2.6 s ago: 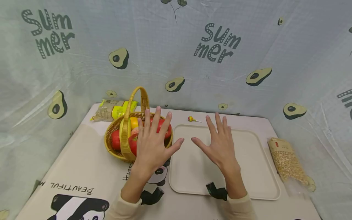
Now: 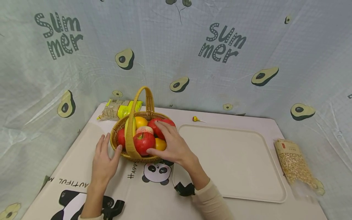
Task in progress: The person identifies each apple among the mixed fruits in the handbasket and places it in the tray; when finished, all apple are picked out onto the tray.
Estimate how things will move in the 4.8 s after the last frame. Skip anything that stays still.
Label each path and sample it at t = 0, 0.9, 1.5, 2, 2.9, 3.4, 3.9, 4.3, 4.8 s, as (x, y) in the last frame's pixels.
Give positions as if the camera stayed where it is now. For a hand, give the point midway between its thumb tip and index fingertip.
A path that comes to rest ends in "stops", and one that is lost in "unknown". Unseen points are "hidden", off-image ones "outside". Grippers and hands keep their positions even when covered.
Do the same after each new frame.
red apple: (144, 144) (144, 144) (144, 143) (145, 142) (151, 138) (164, 130) (175, 125) (183, 122) (191, 122)
right hand: (149, 136) (140, 143) (140, 142) (140, 142) (149, 137) (161, 129) (172, 125) (181, 122) (188, 121)

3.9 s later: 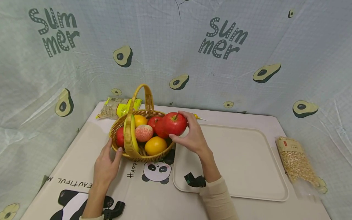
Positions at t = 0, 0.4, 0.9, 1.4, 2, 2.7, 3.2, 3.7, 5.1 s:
red apple: (174, 124) (183, 120) (191, 120) (189, 124) (189, 127) stops
right hand: (172, 124) (181, 120) (188, 120) (187, 124) (187, 127) (187, 128) (187, 125) (188, 120) (172, 123)

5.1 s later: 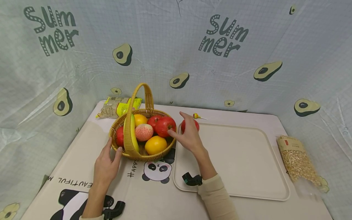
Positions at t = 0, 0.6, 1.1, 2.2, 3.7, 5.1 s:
red apple: (166, 127) (166, 127) (166, 127) (165, 127) (173, 124) (194, 118)

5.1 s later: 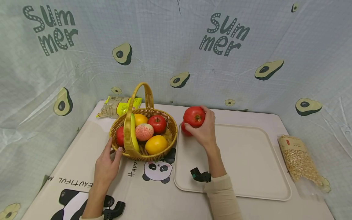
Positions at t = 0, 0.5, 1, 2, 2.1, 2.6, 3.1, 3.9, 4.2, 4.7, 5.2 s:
red apple: (194, 117) (204, 117) (213, 120) (213, 128) stops
right hand: (191, 115) (201, 114) (210, 116) (210, 125) (210, 125) (210, 125) (211, 125) (213, 117) (209, 114) (199, 114) (187, 117)

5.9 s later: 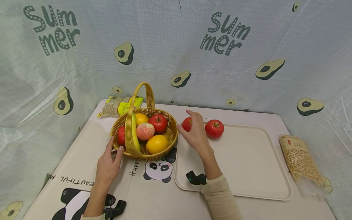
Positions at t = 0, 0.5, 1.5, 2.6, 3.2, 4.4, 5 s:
right hand: (180, 119) (168, 121) (150, 130) (152, 121) (152, 123) (153, 125) (155, 124)

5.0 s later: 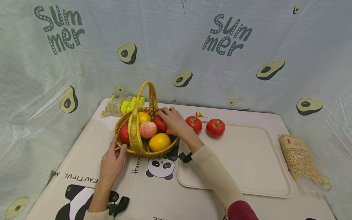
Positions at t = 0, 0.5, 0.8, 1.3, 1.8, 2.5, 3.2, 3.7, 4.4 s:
red apple: (162, 123) (165, 121) (167, 121) (171, 122) (174, 124) (180, 123) (185, 120) (197, 116) (218, 112)
right hand: (158, 123) (161, 122) (163, 122) (166, 123) (171, 125) (175, 124) (181, 120) (192, 114) (213, 109)

